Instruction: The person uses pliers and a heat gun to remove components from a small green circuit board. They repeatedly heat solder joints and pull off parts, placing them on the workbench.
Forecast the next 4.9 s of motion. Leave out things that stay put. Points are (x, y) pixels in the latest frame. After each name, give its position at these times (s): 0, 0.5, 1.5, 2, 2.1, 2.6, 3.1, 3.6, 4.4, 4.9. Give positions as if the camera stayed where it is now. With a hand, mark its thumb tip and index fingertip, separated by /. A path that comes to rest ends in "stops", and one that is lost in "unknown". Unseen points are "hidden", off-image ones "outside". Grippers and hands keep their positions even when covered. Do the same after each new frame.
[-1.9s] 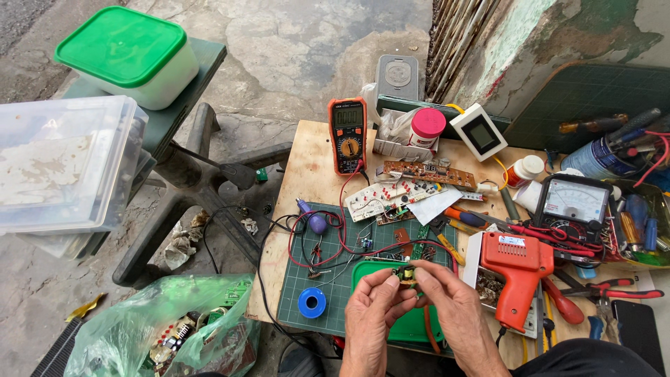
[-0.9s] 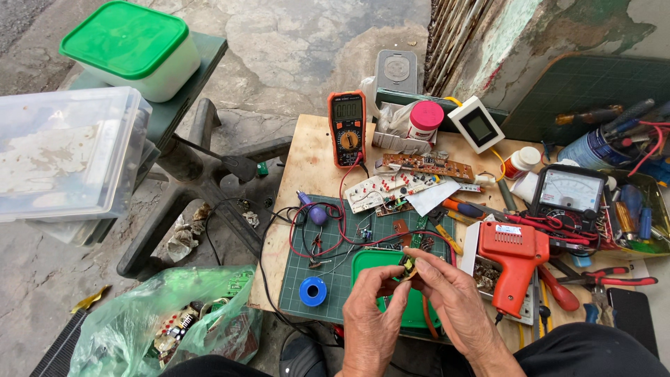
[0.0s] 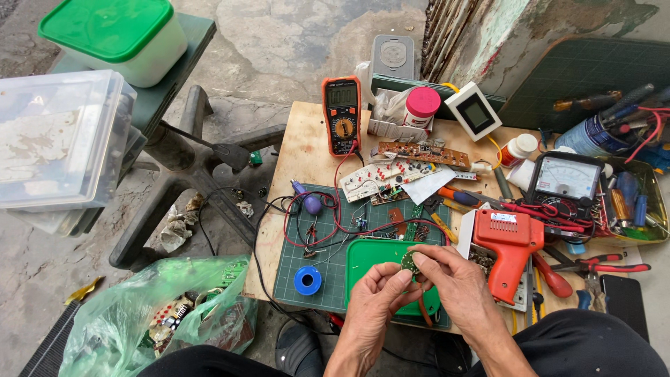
small green circuit board: (412, 264) (409, 261) (405, 269) (407, 276) (407, 275) (405, 272) (398, 275) (400, 274) (408, 275) (410, 274)
left hand: (407, 273)/(401, 270) (394, 269)/(398, 261) (397, 276)/(396, 274) (400, 286)/(399, 282) (400, 285)/(399, 281) (399, 281)/(399, 281) (396, 277)/(395, 278) (397, 278)/(397, 278) (404, 278)/(400, 277) (405, 279)/(407, 279)
right hand: (417, 258)/(408, 251) (417, 257)/(412, 249) (410, 263)/(403, 256) (410, 266)/(403, 260) (410, 267)/(402, 259) (408, 265)/(400, 258) (400, 264)/(385, 266) (402, 265)/(388, 265) (416, 265)/(396, 267) (417, 263)/(400, 266)

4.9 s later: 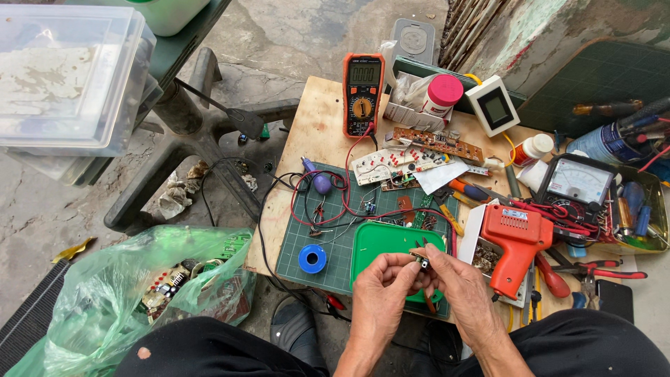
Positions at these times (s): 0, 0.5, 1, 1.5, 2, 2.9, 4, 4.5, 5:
small green circuit board: (421, 260) (423, 258) (424, 256) (429, 256) (434, 265) (440, 267) (434, 270) (432, 270) (432, 263)
left hand: (417, 264)/(418, 264) (419, 266)/(421, 265) (420, 266)/(418, 264) (420, 267)/(416, 262) (424, 273)/(419, 270) (427, 278)/(422, 274) (428, 267)/(423, 273) stops
right hand: (429, 250)/(409, 252) (433, 256)/(417, 246) (436, 258)/(423, 244) (436, 263)/(431, 242) (439, 273)/(439, 252) (442, 275)/(445, 257) (445, 260)/(422, 265) (443, 260)/(420, 264) (445, 264)/(431, 252)

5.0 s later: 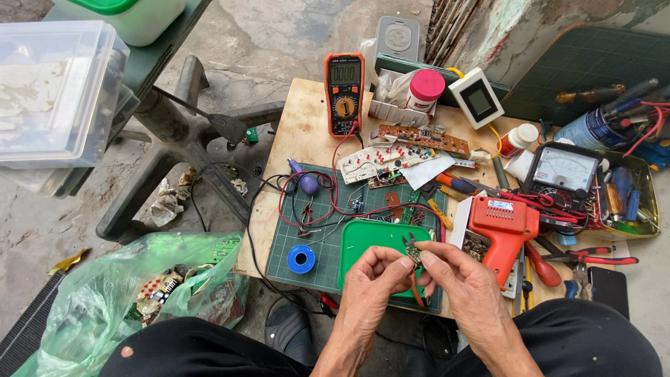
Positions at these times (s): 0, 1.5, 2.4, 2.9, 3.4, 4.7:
small green circuit board: (415, 258) (416, 249) (417, 250) (408, 249) (385, 237) (377, 235)
orange soldering gun: (504, 228) (504, 228) (504, 228) (504, 228) (504, 228) (582, 236)
left hand: (410, 261)/(404, 263) (399, 259)/(406, 248) (407, 268)/(403, 259) (400, 262)/(399, 261) (378, 248)/(377, 252) (368, 247)/(367, 246)
right hand: (427, 258)/(415, 247) (417, 257)/(421, 234) (419, 255)/(412, 233) (410, 255)/(400, 236) (436, 227)/(438, 211) (546, 262)/(553, 244)

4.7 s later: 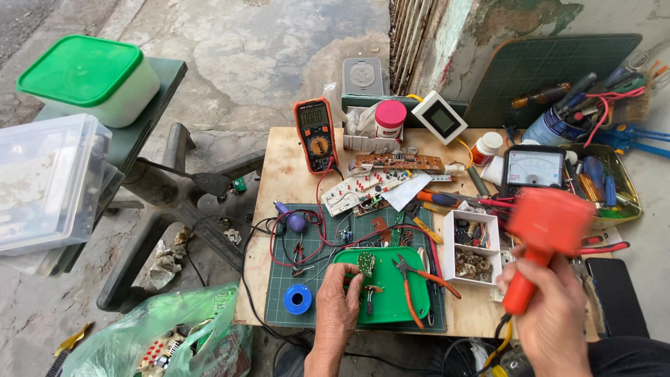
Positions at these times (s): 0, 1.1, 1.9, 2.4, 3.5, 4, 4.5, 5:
orange soldering gun: (546, 232) (442, 312) (439, 311) (436, 313) (534, 296) (533, 294) (513, 308) (446, 313)
right hand: (523, 263)/(527, 245) (409, 326)/(413, 348) (407, 327)/(406, 335) (407, 327)/(408, 331) (498, 302)/(497, 321) (496, 300)/(494, 323) (473, 309)/(525, 258) (414, 326)/(411, 327)

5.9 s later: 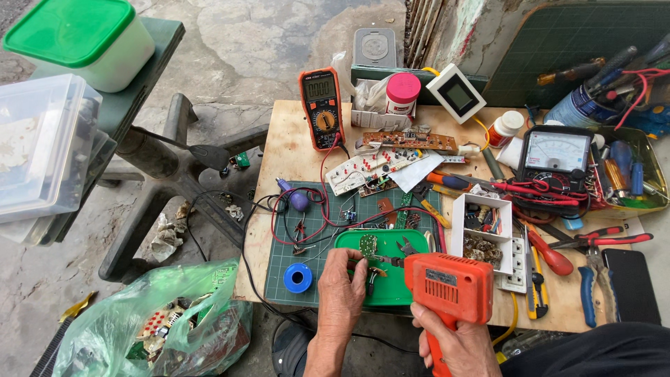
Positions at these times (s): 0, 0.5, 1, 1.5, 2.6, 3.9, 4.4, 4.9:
left hand: (363, 263)/(360, 260) (366, 265)/(364, 265) (366, 265)/(363, 266) (357, 249)/(361, 275) (363, 245)/(358, 258) stops
right hand: (415, 307)/(412, 303) (415, 302)/(410, 326) (413, 305)/(410, 328) (415, 303)/(412, 318) (415, 307)/(418, 336) (416, 307)/(421, 340) (422, 303)/(423, 329) (416, 305)/(421, 329)

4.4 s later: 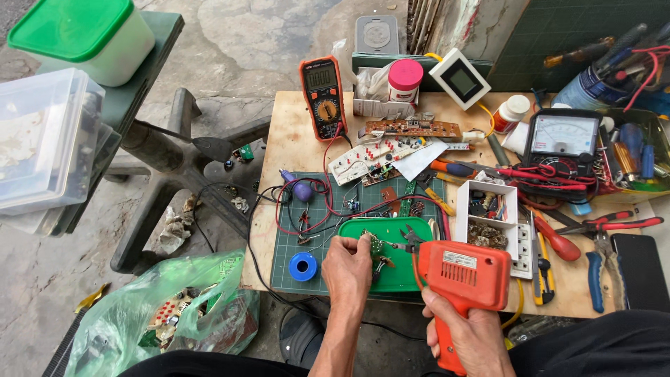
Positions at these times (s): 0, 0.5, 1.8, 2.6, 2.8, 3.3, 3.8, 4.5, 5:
orange soldering gun: (461, 284) (455, 284) (459, 292) (470, 301) (469, 304) (465, 304) (466, 304) (473, 299) (479, 298)
left hand: (365, 236)/(361, 251) (365, 237)/(360, 251) (365, 238)/(358, 251) (354, 242)/(346, 245) (356, 243)/(354, 236) (356, 243)/(355, 238) (358, 245)/(356, 236) (358, 241)/(365, 239) (357, 238)/(373, 238)
right hand: (425, 290)/(426, 316) (420, 292)/(424, 316) (424, 299)/(432, 332) (429, 307)/(428, 327) (427, 309)/(425, 321) (425, 311)/(426, 323) (425, 310)/(422, 319) (434, 305)/(427, 315) (436, 301)/(430, 305)

